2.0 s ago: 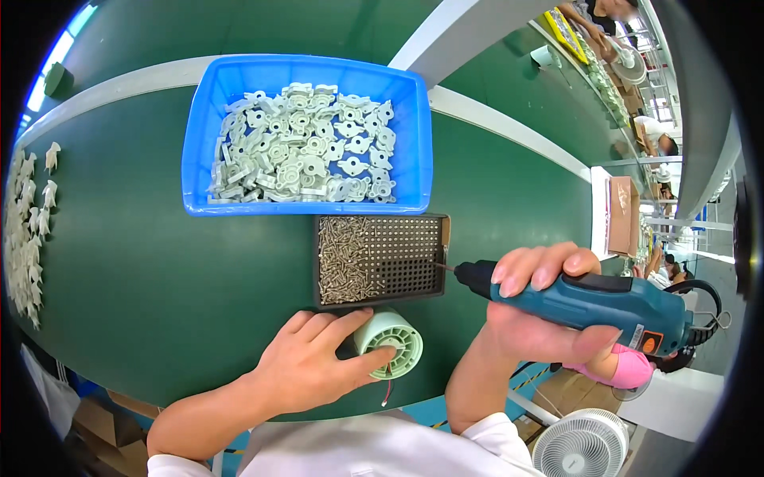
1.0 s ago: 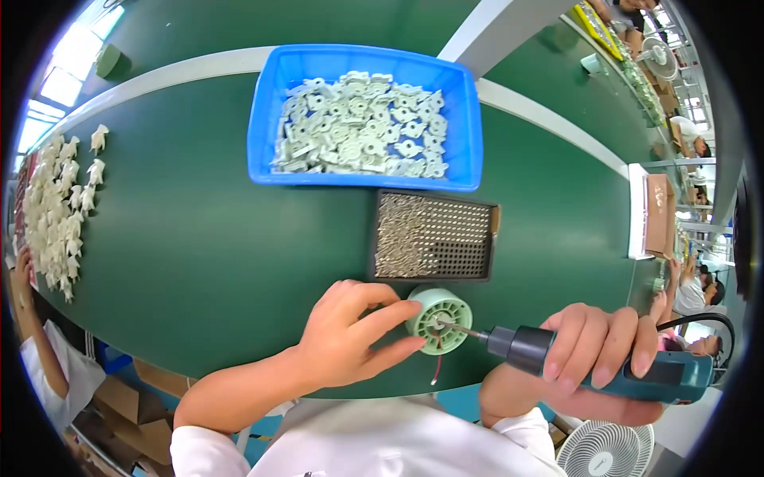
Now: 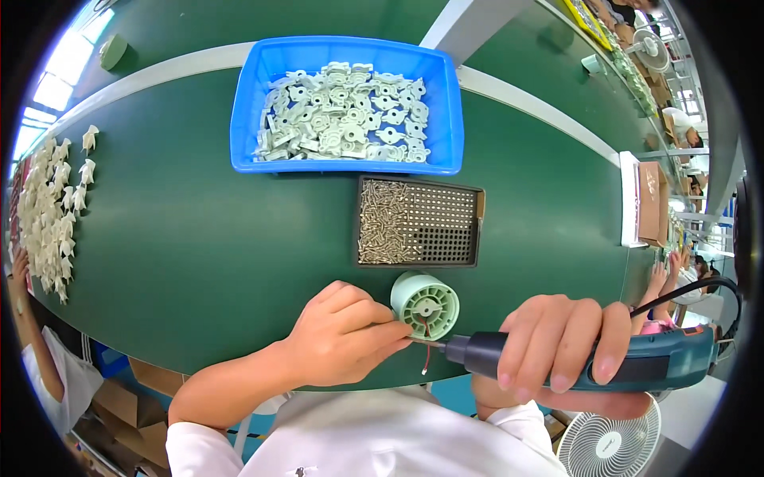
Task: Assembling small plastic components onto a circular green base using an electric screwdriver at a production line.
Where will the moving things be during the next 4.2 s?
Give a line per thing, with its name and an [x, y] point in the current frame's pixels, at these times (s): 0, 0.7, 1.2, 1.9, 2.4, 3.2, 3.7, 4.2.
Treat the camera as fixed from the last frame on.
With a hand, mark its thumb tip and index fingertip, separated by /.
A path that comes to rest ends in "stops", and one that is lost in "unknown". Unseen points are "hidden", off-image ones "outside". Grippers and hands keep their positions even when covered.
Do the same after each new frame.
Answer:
teal electric screwdriver: [591, 360] [573, 401] [571, 396] [575, 387] [574, 378] [597, 370] [558, 229] [551, 248]
round green base with wire: [425, 306] [428, 308] [432, 309] [436, 310] [438, 310] [429, 305] [410, 289] outside
left hand: [400, 344]/[408, 327] [406, 343]/[425, 314] [406, 339]/[429, 315] [419, 337]/[441, 316] [417, 337]/[440, 316] [410, 330]/[437, 310] [401, 318]/[411, 277] outside
right hand: [639, 417]/[603, 365] outside/[573, 393] outside/[560, 377] [575, 453]/[570, 364] [574, 463]/[568, 355] [598, 438]/[560, 346] [550, 240]/[557, 224] [463, 266]/[482, 243]

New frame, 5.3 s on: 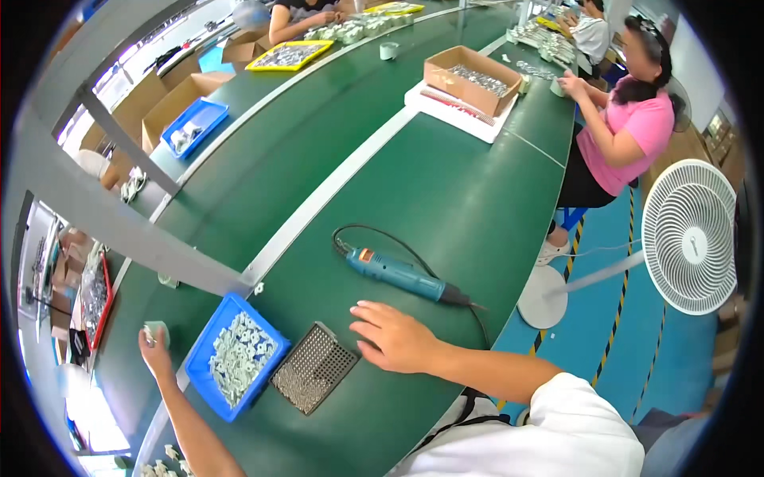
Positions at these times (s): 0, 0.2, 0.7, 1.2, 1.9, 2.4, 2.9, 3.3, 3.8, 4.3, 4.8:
round green base with wire: [155, 335] [140, 350] [292, 427] [302, 426] [292, 429] [329, 427] [358, 411] stops
small pale plastic clip: hidden hidden hidden hidden hidden hidden [254, 352] [244, 350] [261, 319] [280, 287] [280, 287]
left hand: [156, 328]/[141, 324] [128, 364]/[132, 345] [279, 426]/[308, 390] [296, 426]/[313, 391] [290, 437]/[304, 395] [310, 429]/[332, 391] [256, 357]/[250, 347] [244, 354]/[241, 346] [289, 284]/[289, 281] [243, 332]/[238, 329] [225, 339]/[227, 338]
right hand: [365, 344]/[358, 326] [378, 336]/[371, 322] [365, 422]/[364, 417] [353, 414]/[347, 411] [385, 423]/[376, 417] [375, 436]/[328, 397] [386, 424]/[359, 384] [384, 423]/[355, 384] stops

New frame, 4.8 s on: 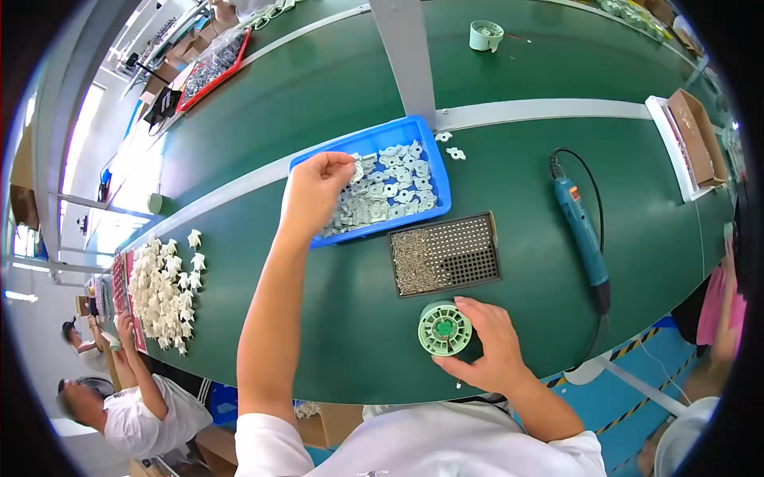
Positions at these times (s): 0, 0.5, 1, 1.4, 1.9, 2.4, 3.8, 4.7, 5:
teal electric screwdriver: [583, 237] [583, 237] [583, 237] [583, 237] [583, 237] [583, 237] [653, 246] [551, 228] [543, 228]
round green base with wire: [444, 328] [442, 328] [443, 328] [444, 328] [441, 330] [443, 330] [470, 324] stops
small pale plastic clip: [356, 171] [400, 294] [399, 319] [440, 329] [441, 328] [444, 327] [465, 324] stops
left hand: [351, 165]/[350, 165] [380, 314]/[395, 301] [394, 330]/[391, 312] [438, 342]/[436, 322] [442, 327]/[428, 304] [446, 327]/[431, 306] [456, 351]/[461, 324] stops

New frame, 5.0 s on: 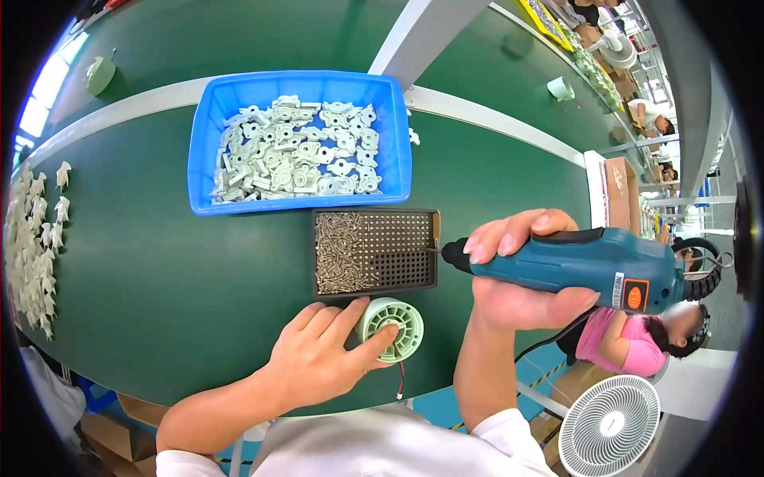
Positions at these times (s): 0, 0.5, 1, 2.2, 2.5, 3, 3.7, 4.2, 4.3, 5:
teal electric screwdriver: [571, 265] [558, 376] [537, 377] [513, 244] [492, 253] [500, 247] stops
round green base with wire: [389, 329] [400, 328] [401, 328] [282, 5] outside outside stops
round green base with wire: [99, 75] [99, 75] [99, 75] [99, 75] [99, 75] [133, 41] [343, 331] [352, 334] [352, 338] [343, 349]
left hand: [380, 358]/[394, 329] [379, 361]/[402, 330] [382, 359]/[401, 330] [283, 36]/[270, 7] [268, 10]/outside [144, 36]/[154, 36] [322, 282]/[361, 285] [328, 285]/[368, 293] [327, 288]/[368, 295] [298, 308]/[359, 302]
right hand: [600, 318]/[541, 220] [602, 450]/[588, 357] [576, 458]/[541, 356] [502, 272]/[525, 244] [478, 275]/[503, 246] [491, 265]/[512, 241] [394, 366]/[390, 358] [383, 353]/[384, 337] [384, 356]/[385, 339] [361, 381]/[369, 362]

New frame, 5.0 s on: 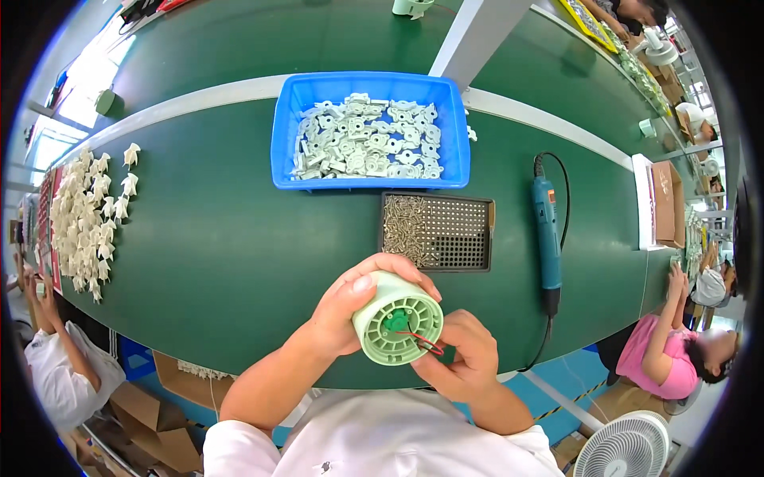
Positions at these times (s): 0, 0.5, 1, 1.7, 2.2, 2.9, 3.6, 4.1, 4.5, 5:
teal electric screwdriver: [548, 241] [548, 241] [548, 241] [548, 241] [548, 241] [548, 241] [548, 241] [542, 235] [640, 283] [609, 259]
round green base with wire: [398, 320] [392, 314] [427, 344] [434, 323] [434, 324] [433, 321] [429, 321] [430, 319] [443, 315] [448, 316]
small pale plastic clip: hidden hidden hidden hidden [395, 129] [437, 319] [433, 319] [432, 318] [445, 313] [452, 317]
left hand: [363, 271]/[416, 275] [357, 267]/[408, 268] [429, 290]/[452, 292] [406, 137]/[402, 125] [393, 135]/[394, 124] [421, 333]/[434, 316] [432, 321]/[434, 289] [400, 340]/[433, 324] [415, 341]/[444, 318] [426, 340]/[451, 318]
right hand: [410, 354]/[420, 334] [438, 345]/[446, 329] [424, 375]/[461, 321] [431, 356]/[460, 295] [418, 356]/[455, 293] [414, 348]/[451, 289] [413, 349]/[451, 291] [535, 250]/[556, 236] [662, 292]/[646, 231] [631, 287]/[591, 214]

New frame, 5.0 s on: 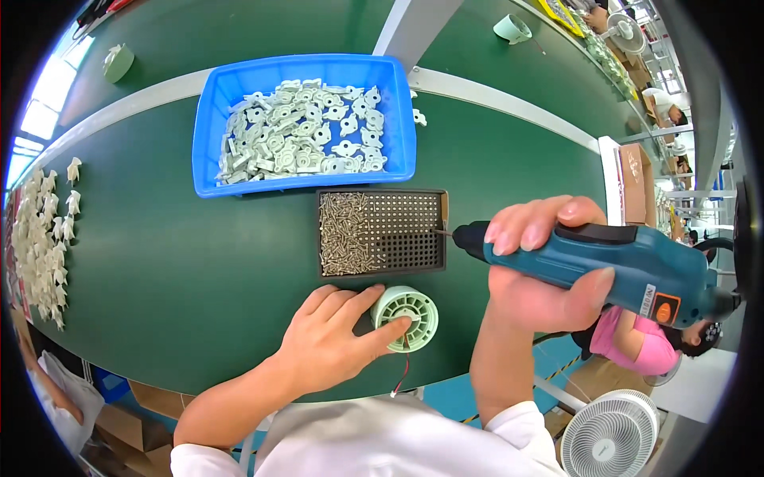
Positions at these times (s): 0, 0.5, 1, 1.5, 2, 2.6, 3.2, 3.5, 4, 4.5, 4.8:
teal electric screwdriver: [591, 265] [578, 244] [610, 297] [541, 381] [520, 382] [524, 404] [549, 252] [501, 261] stops
round green base with wire: [405, 318] [406, 318] [409, 317] [412, 318] [415, 318] [412, 320] [276, 70] outside outside stops
round green base with wire: [118, 63] [118, 63] [118, 63] [118, 63] [118, 63] [118, 63] [118, 63] [118, 63] outside [336, 311] [349, 312]
left hand: [383, 345]/[407, 322] [385, 345]/[409, 323] [385, 343]/[409, 319] [385, 341]/[413, 320] [390, 340]/[413, 323] [381, 340]/[413, 322] [283, 142]/[276, 89] [282, 7]/outside [227, 15]/[213, 0] [299, 261]/[349, 252] [318, 258]/[364, 267]
right hand: [615, 293]/[565, 208] [597, 263]/[540, 195] [667, 356]/[647, 250] [577, 450]/[561, 375] [555, 469]/[543, 367] [544, 468]/[518, 378] [523, 268]/[536, 242] [486, 279]/[510, 252] [494, 276]/[516, 251] [422, 317]/[403, 321] [387, 362]/[377, 354]

